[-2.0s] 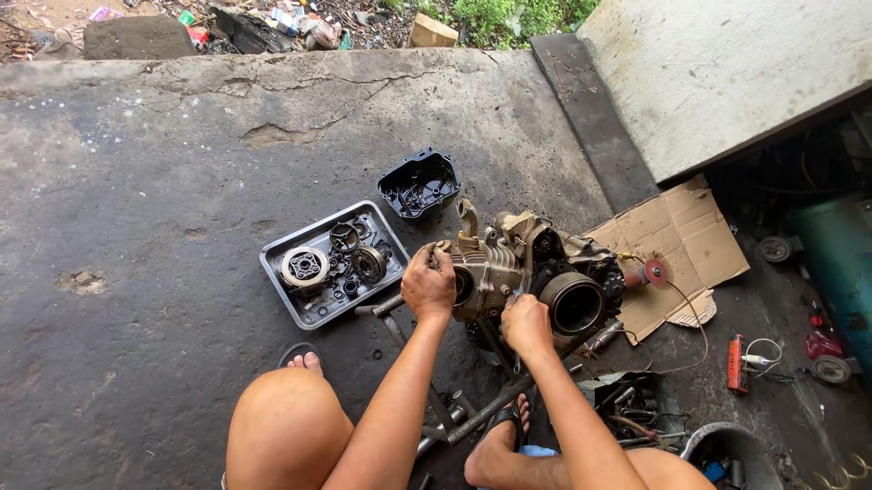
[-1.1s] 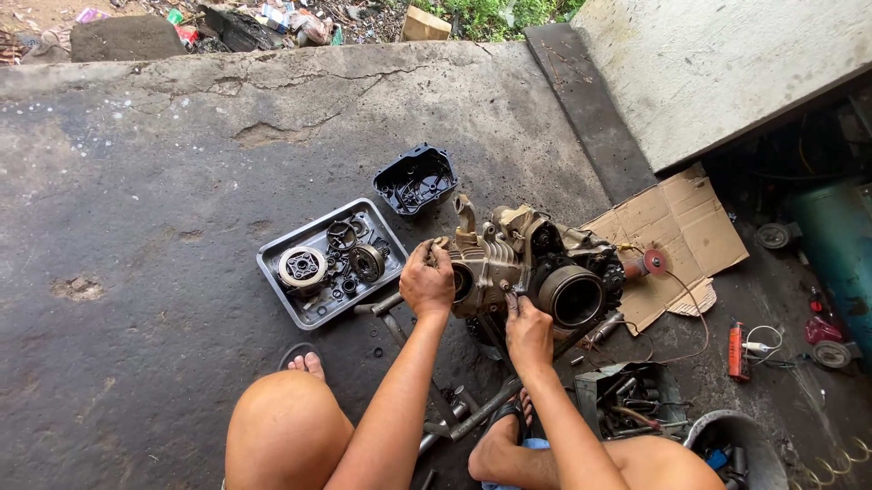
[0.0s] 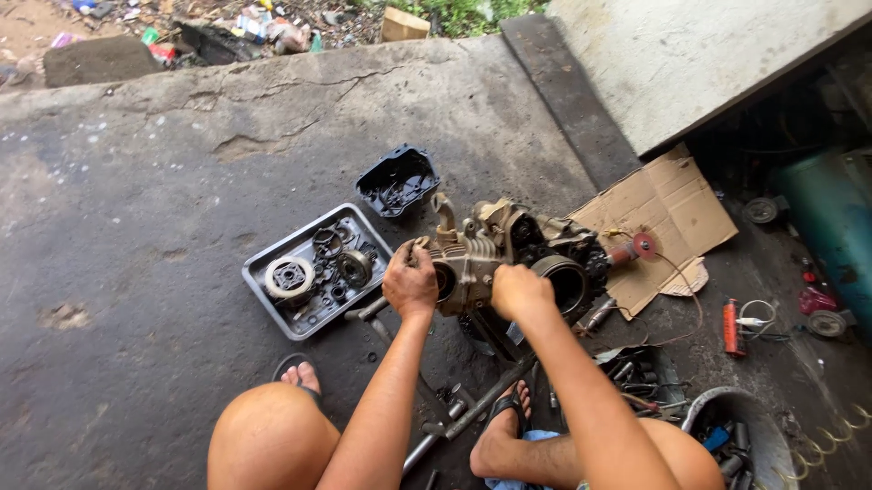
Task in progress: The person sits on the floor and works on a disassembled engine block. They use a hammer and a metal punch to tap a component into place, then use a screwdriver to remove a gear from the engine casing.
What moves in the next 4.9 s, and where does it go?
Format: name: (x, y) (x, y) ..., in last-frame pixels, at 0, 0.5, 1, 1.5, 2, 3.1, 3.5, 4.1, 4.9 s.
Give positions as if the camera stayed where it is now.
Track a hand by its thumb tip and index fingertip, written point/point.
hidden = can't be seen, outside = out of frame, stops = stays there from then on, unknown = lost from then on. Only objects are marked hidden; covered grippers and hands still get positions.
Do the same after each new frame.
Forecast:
small metal wrench: hidden hidden hidden (500, 271) hidden (607, 268) (636, 264) (611, 266) (606, 255)
left hand: (417, 246)/(411, 240) (412, 245)/(408, 240) (414, 243)/(409, 238) (416, 242)/(410, 236) (418, 243)/(412, 238) (504, 293)/(502, 279) (478, 289)/(493, 276) (485, 293)/(497, 280) (487, 297)/(496, 279)
right hand: (503, 292)/(506, 290) (496, 289)/(497, 287) (491, 287)/(492, 289) (490, 297)/(491, 298) (492, 291)/(490, 293) (606, 273)/(602, 279) (636, 265)/(630, 275) (609, 269)/(608, 276) (604, 260)/(601, 266)

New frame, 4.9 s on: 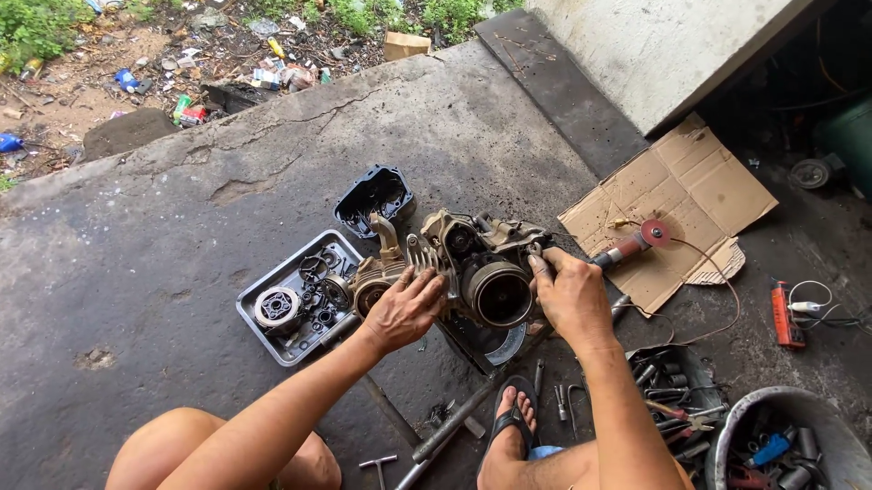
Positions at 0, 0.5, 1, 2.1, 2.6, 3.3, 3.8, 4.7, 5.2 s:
right hand: (532, 259)/(537, 265) (535, 258)/(539, 265) (528, 261)/(531, 267) (527, 261)/(533, 271) (521, 265)/(528, 272) stops

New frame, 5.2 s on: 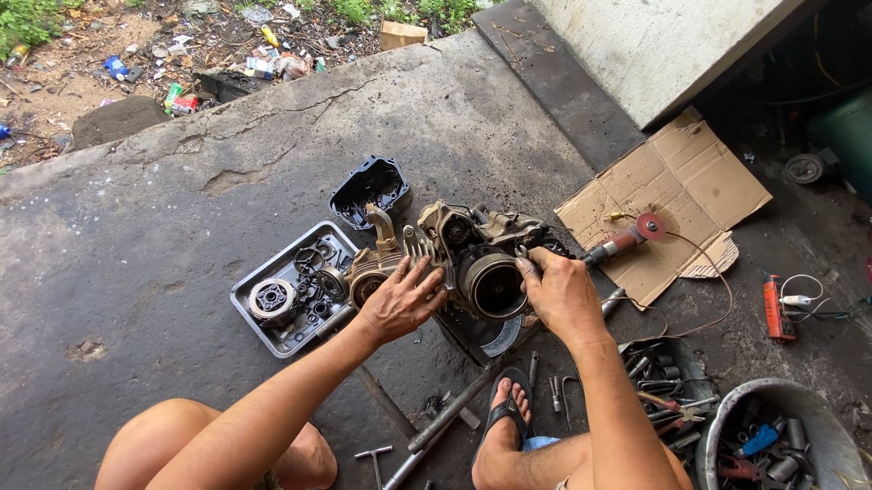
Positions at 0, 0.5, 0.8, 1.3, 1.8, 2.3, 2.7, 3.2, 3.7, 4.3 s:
small metal wrench: (525, 256) (526, 256) (526, 255) (527, 257) (523, 257) (521, 259) (523, 258) (519, 258) (524, 259) (502, 269)
left hand: (433, 304)/(445, 287) (433, 303)/(445, 287) (431, 302)/(444, 287) (427, 304)/(435, 297) (426, 304)/(435, 295) (417, 297)/(426, 286) (420, 299)/(423, 287) (424, 300)/(426, 287) (416, 303)/(428, 290) (416, 301)/(421, 285)
right hand: (518, 262)/(526, 267) (520, 262)/(527, 269) (521, 261)/(528, 268) (521, 263)/(527, 267) (517, 264)/(524, 268) (508, 263)/(521, 270) (509, 263)/(525, 266) (505, 261)/(522, 267) (508, 260)/(524, 268) (491, 269)/(501, 267)

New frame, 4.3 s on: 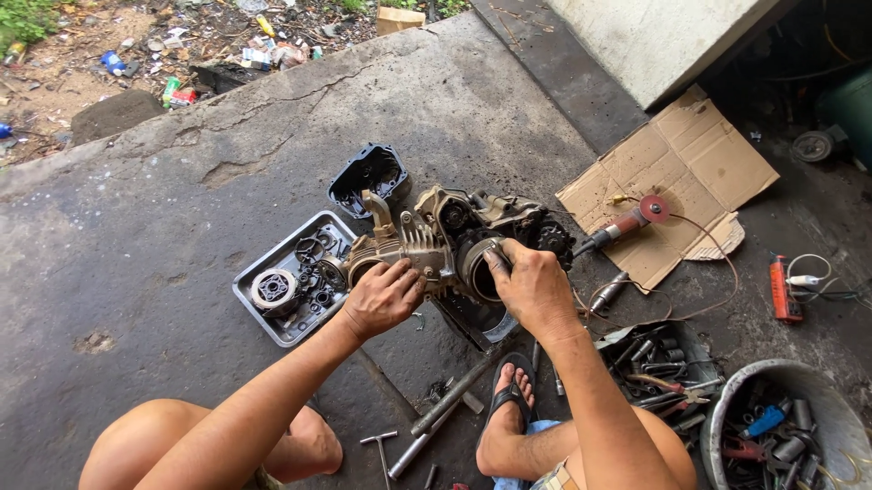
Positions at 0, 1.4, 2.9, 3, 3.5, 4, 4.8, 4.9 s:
small metal wrench: (499, 255) (454, 306) (446, 265) (448, 262) (458, 256) stops
left hand: (415, 288)/(419, 272) (401, 283)/(362, 234) (386, 286)/(344, 237) (386, 286)/(345, 237) (379, 283)/(350, 238) (376, 286)/(351, 235) stops
right hand: (488, 254)/(498, 253) (450, 312)/(452, 309) (442, 277)/(454, 274) (445, 274)/(457, 271) (455, 268)/(464, 262) stops

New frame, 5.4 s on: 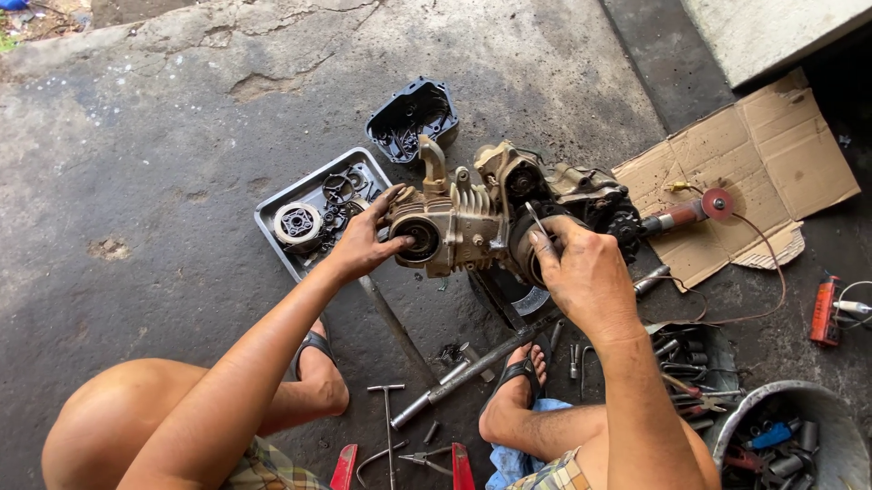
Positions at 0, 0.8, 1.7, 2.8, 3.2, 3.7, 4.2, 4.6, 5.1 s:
small metal wrench: (537, 222) (558, 218) (553, 218) (481, 242) (436, 266) (438, 253) (449, 242) (445, 243) (443, 250)
left hand: (413, 243)/(401, 183) (418, 245)/(390, 183) (405, 248)/(399, 186) (426, 249)/(384, 189) (421, 257)/(394, 188) (416, 257)/(389, 192) (404, 248)/(388, 193) stops
right hand: (533, 234)/(542, 231) (556, 229)/(560, 226) (550, 231)/(560, 230) (476, 256)/(489, 250) (437, 277)/(445, 270) (435, 262)/(433, 244) (439, 249)/(438, 234) (436, 250)/(438, 236) (432, 253)/(435, 241)

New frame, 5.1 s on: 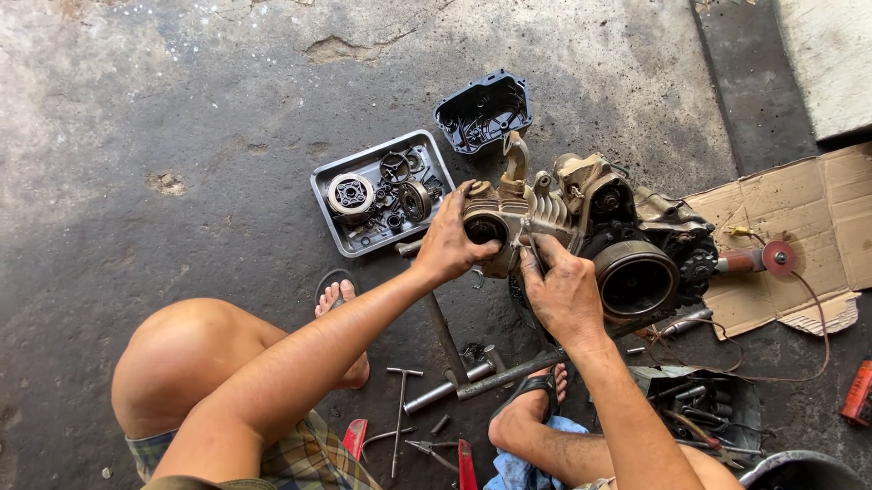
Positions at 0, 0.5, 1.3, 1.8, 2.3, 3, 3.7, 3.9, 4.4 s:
small metal wrench: (534, 250) (507, 245) (513, 244) (505, 245) (502, 239) (506, 238) (508, 242) (500, 246) (493, 241)
left hand: (499, 248)/(468, 179) (501, 242)/(470, 177) (485, 251)/(475, 178) (478, 260)/(476, 179) (481, 264)/(479, 181) (482, 270)/(478, 181) (497, 243)/(467, 181) (482, 249)/(470, 181) (471, 229)/(471, 176)
right hand: (523, 251)/(525, 239) (506, 256)/(508, 247) (520, 262)/(522, 248) (511, 254)/(518, 258) (511, 260)/(514, 261) (514, 256)/(518, 264) (507, 258)/(509, 247) (499, 263)/(501, 240) (493, 254)/(501, 232)

